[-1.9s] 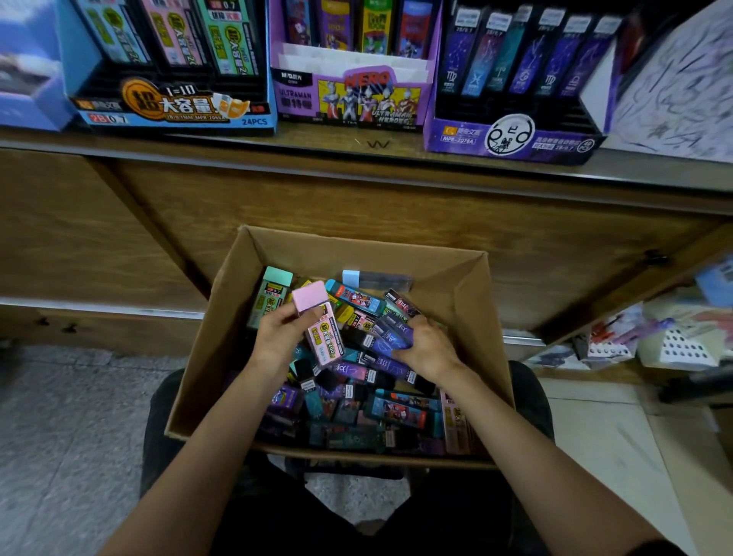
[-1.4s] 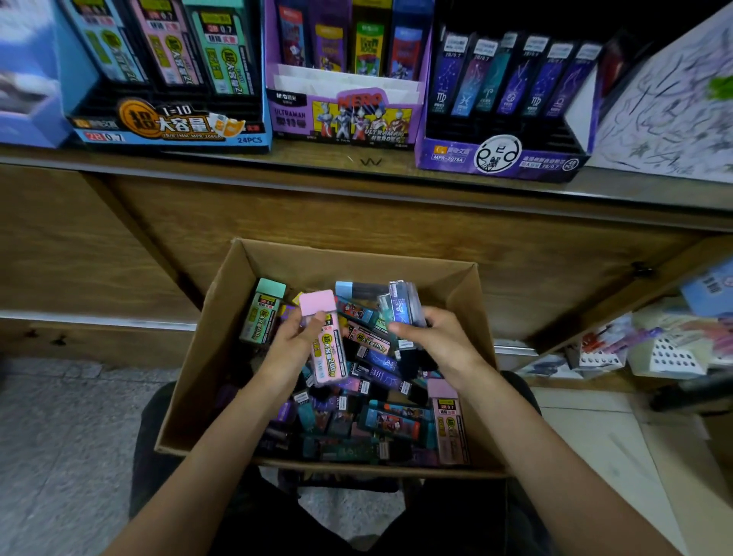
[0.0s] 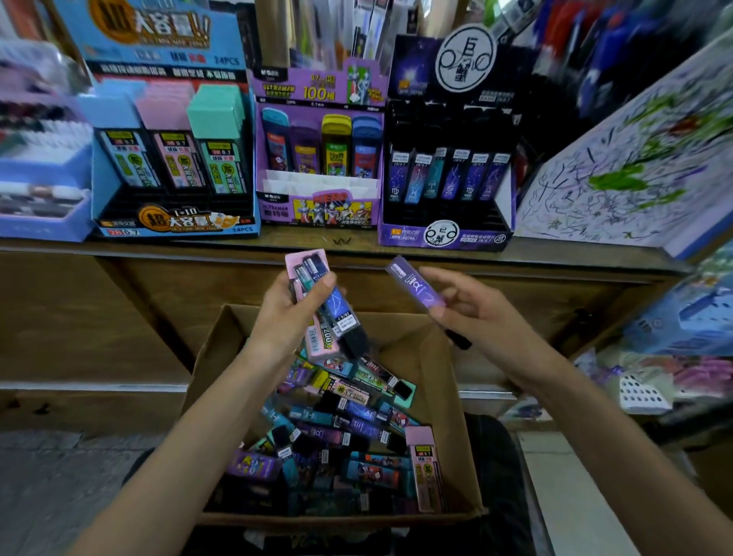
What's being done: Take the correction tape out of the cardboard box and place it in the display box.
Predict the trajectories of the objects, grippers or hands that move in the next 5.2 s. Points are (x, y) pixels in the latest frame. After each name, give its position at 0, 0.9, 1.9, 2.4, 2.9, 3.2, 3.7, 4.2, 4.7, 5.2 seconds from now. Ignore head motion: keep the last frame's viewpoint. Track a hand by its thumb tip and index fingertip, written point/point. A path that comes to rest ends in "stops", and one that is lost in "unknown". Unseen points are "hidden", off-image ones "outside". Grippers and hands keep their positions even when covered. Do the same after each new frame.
pink-capped refill case: (313, 312) (298, 247) (325, 223) (335, 277) (343, 247) (332, 232) (338, 232) (358, 234) (392, 241) (381, 242)
purple-pink slim refill case: (426, 298) (447, 180) (439, 174) stops
blue slim refill case: (334, 307) (319, 236) (344, 207) (367, 221) (449, 155) (486, 150) (463, 173) (459, 179) stops
green slim refill case: hidden hidden hidden (375, 248) (378, 219) (365, 195) (370, 196) (393, 198) (469, 166) (496, 164)
left hand: (332, 277)/(331, 273) (313, 200)/(312, 195) (339, 169)/(334, 172) (371, 249)/(369, 213) (372, 228)/(373, 205) (358, 213)/(356, 184) (362, 215)/(359, 188) (386, 216)/(381, 192) (418, 201)/(419, 195) (401, 202)/(411, 196)
right hand: (429, 308)/(417, 267) (444, 166)/(448, 156) (360, 218)/(362, 220) (400, 210)/(400, 181) (481, 120)/(481, 126) (500, 120)/(501, 109) (474, 148)/(472, 131) (470, 150)/(478, 174) (487, 147)/(492, 139) (505, 146)/(510, 130)

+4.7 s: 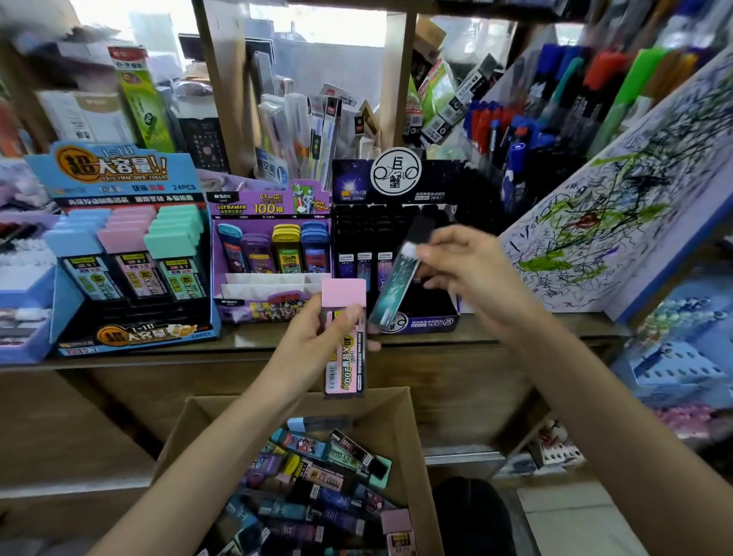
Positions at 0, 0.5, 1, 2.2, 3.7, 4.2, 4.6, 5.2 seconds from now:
pink-capped refill case: (344, 337) (336, 336) (332, 339) (94, 242) (133, 270) stops
green slim refill case: (402, 272) (432, 260) (421, 269) stops
dark red slim refill case: (357, 453) (357, 453) (357, 453) (357, 453) (357, 453) (357, 453) (344, 469) (342, 478)
left hand: (356, 310)/(362, 297) (344, 306)/(355, 297) (339, 311)/(350, 301) (79, 347)/(73, 316) (231, 478)/(236, 464) (290, 529)/(285, 478) outside/(278, 486) (266, 555)/(267, 497)
right hand: (415, 255)/(419, 248) (438, 243)/(440, 230) (428, 249)/(429, 248) (103, 207)/(113, 213) (318, 456)/(316, 440) (327, 514)/(346, 459) (319, 544)/(339, 489) (325, 507)/(355, 479)

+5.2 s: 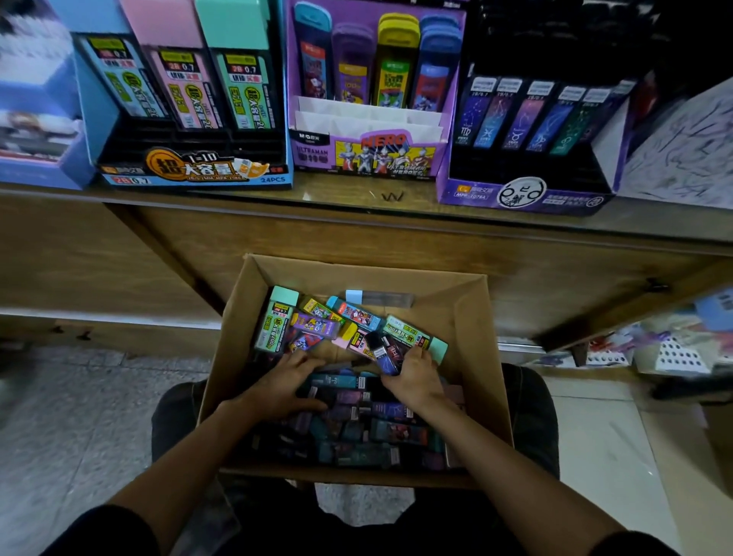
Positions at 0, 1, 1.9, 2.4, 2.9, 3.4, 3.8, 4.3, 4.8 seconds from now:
dark red slim refill case: (394, 350) (402, 348) (461, 297) (664, 164) outside (667, 94) (641, 108) (674, 100) (674, 100)
blue slim refill case: (383, 354) (393, 349) (413, 291) (424, 213) (436, 204) (432, 203) (439, 206) (445, 200) (513, 91)
indigo slim refill case: hidden hidden (392, 236) (409, 128) (432, 117) (428, 119) (434, 124) (437, 108) (359, 116)
teal slim refill case: hidden (326, 326) (381, 309) (385, 233) (395, 225) (388, 226) (393, 226) (391, 230) (343, 232)
left hand: (328, 403)/(325, 357) (345, 332)/(334, 337) (423, 287)/(413, 283) (433, 200)/(427, 195) (448, 192)/(444, 193) (441, 193)/(438, 192) (452, 190)/(446, 199) (460, 185)/(432, 204) (356, 168)/(377, 171)
right hand: (381, 373)/(410, 353) (390, 371)/(397, 360) (439, 316)/(440, 291) (648, 189)/(625, 154) (707, 42)/outside (643, 82)/(659, 42) (659, 70)/(677, 31) (455, 139)/(460, 134) (537, 42)/(555, 21)

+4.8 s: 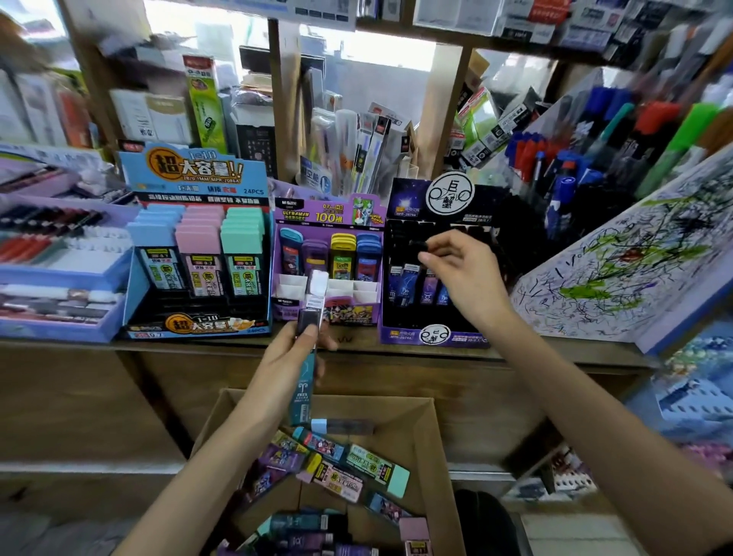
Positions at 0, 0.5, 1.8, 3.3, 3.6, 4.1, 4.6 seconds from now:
blue slim refill case: (410, 279) (399, 284) stops
indigo slim refill case: (315, 298) (317, 306) (435, 269) (413, 287) stops
teal slim refill case: (305, 369) (305, 375) (310, 351) (377, 350) (440, 282) (437, 283) (432, 290)
left hand: (315, 325)/(329, 326) (318, 330)/(332, 333) (319, 309)/(340, 330) (385, 316)/(391, 324) (395, 306)/(381, 276) (364, 316)/(351, 288) (360, 322)/(352, 286)
right hand: (419, 254)/(423, 248) (405, 261)/(409, 257) (446, 241)/(448, 231) (392, 313)/(388, 317) (463, 252)/(464, 250) (448, 257)/(446, 243) (439, 265)/(442, 269)

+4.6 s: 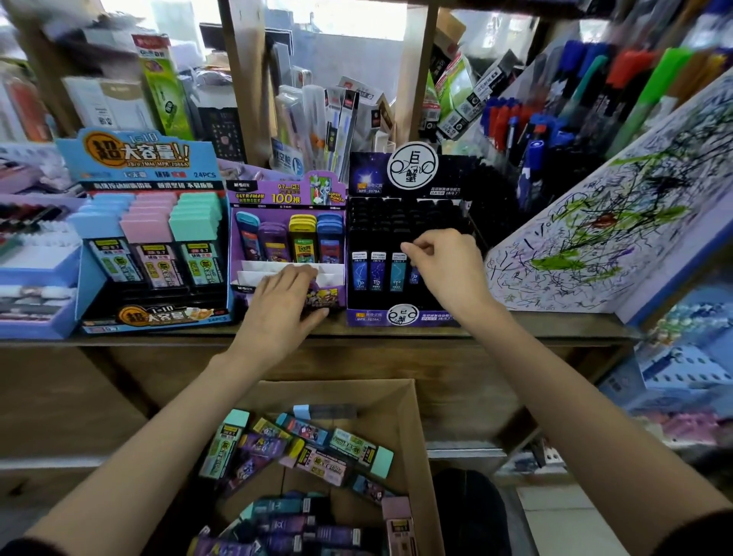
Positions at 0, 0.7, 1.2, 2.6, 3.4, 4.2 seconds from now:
green slim refill case: hidden hidden hidden (326, 480) (414, 303) (420, 268)
violet slim refill case: hidden (321, 550) (321, 550) (322, 460) (318, 362) (320, 340)
purple cartoon refill case: hidden hidden hidden (296, 458) (261, 425) (267, 408)
dark purple slim refill case: hidden hidden hidden hidden (245, 470) (261, 443)
left hand: (325, 305)/(316, 268) outside/(273, 496) (261, 555)/(259, 487) (323, 483)/(314, 465) (292, 388)/(296, 387) (297, 364)/(305, 365)
right hand: (403, 241)/(408, 246) outside/(345, 517) outside/(328, 515) (336, 470)/(328, 441) (426, 287)/(430, 276) (420, 252)/(428, 241)

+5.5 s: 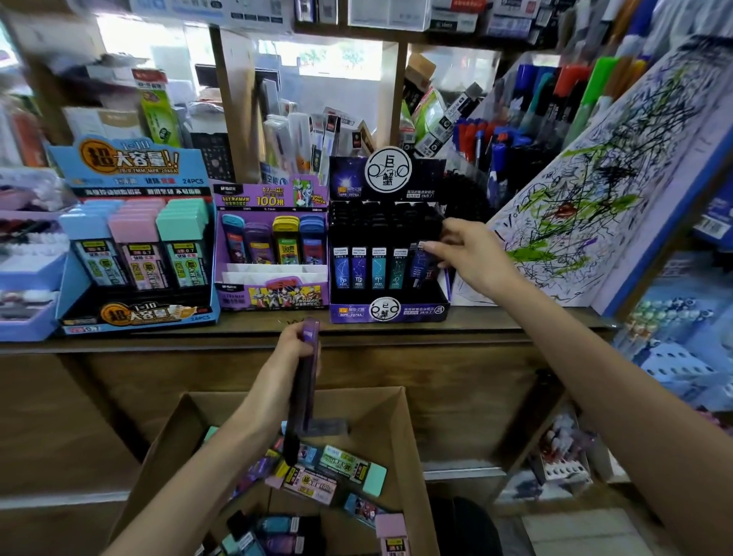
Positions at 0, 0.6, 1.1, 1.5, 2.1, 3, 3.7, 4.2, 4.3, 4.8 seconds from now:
purple cartoon refill case: (307, 376) (325, 374) (289, 335) (260, 294) (255, 231) (261, 241) stops
dark purple slim refill case: (295, 410) (302, 394) (273, 372) (208, 358) (118, 353) (167, 294) (285, 291) (436, 226) (451, 225) (439, 257)
left hand: (308, 364)/(328, 340) (325, 333)/(328, 325) (264, 302)/(275, 301) (211, 292)/(224, 296) (119, 287)/(117, 289) (114, 260)/(112, 257) (273, 331)/(274, 344) (345, 313)/(345, 278) (354, 317)/(355, 280) (360, 325)/(367, 290)
right hand: (423, 242)/(423, 240) (419, 252)/(430, 266) (285, 373)/(294, 335) (281, 310)/(273, 285) (254, 210)/(257, 194) (199, 336)/(193, 327) (284, 251)/(299, 267) (445, 205)/(454, 192) (460, 209)/(466, 200) (443, 246)/(442, 228)

